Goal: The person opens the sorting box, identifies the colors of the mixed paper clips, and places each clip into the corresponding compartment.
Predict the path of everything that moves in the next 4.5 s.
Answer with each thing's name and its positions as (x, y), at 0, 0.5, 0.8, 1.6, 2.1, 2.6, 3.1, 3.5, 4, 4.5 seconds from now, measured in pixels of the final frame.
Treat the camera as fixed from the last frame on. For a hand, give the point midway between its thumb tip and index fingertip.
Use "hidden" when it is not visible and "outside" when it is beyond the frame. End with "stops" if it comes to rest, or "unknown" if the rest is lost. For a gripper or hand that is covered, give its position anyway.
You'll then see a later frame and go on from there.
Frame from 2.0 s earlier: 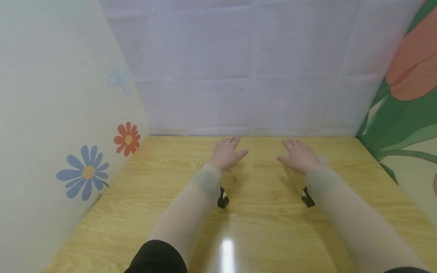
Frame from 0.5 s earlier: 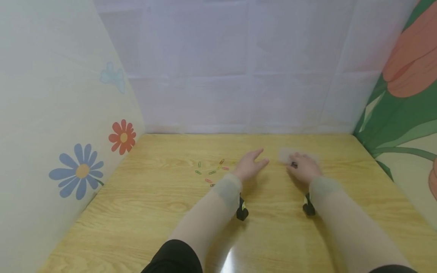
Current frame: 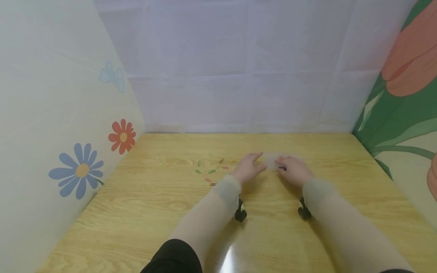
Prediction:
clear plastic sorting box with blue latch: (283, 162) (275, 166) (272, 167) (272, 168) (270, 169) stops
left hand: (257, 158) (256, 164) (256, 168) stops
right hand: (269, 165) (260, 169) (258, 170) (266, 176) stops

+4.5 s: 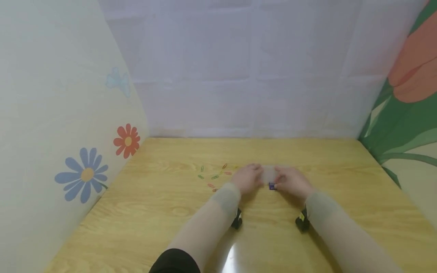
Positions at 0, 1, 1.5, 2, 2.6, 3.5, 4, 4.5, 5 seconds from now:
left hand: (257, 175) (254, 172) (254, 173) (254, 173) (254, 173) (251, 168) (250, 165) (251, 168) (251, 171)
right hand: (267, 181) (264, 174) (261, 172) (260, 173) (259, 172) (262, 164) (263, 157) (266, 152) (269, 156)

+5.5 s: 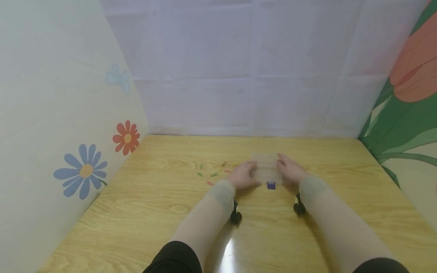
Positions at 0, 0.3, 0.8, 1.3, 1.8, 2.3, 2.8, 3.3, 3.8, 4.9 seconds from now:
left hand: (252, 172) (252, 172) (252, 172) (250, 172) (249, 172) (249, 172) (226, 160) (197, 159) (192, 165) (196, 167)
right hand: (270, 158) (266, 164) (271, 171) stops

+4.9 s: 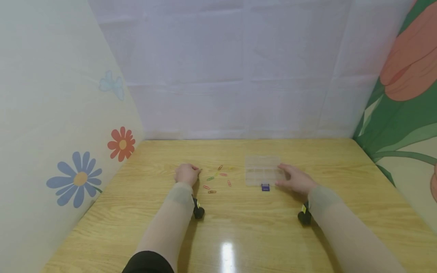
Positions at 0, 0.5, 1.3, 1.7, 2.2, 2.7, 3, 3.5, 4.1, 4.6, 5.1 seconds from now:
green paper clip: (200, 170) (205, 163) (234, 160) (247, 161) (261, 166) (269, 168) (270, 168) (277, 171) (278, 173) stops
left hand: (192, 170) (198, 163) (227, 160) (238, 162) (252, 165) (262, 168) (264, 168) (269, 170) (264, 168) (246, 166) (229, 166)

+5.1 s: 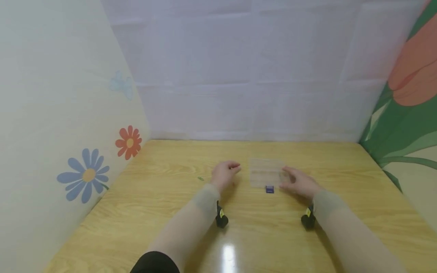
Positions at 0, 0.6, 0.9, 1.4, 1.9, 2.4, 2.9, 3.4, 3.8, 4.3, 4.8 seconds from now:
green paper clip: (201, 179) (201, 179) (201, 179) (201, 179) (202, 179) (202, 179) (202, 178) (209, 170) (219, 168) (239, 166) (256, 169)
left hand: (233, 166) (212, 168) (199, 169) (192, 177) (194, 179) (193, 179) (193, 178) (200, 171) (211, 169) (230, 167) (248, 169)

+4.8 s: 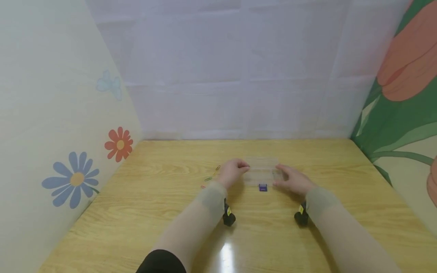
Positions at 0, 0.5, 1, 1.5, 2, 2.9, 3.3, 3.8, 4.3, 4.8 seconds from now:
green paper clip: (250, 168) (262, 170) (271, 170) (274, 173) hidden hidden hidden hidden hidden hidden
left hand: (242, 168) (255, 170) (264, 170) (266, 170) (263, 168) (232, 167) (214, 166) (198, 173) (199, 187) (198, 189)

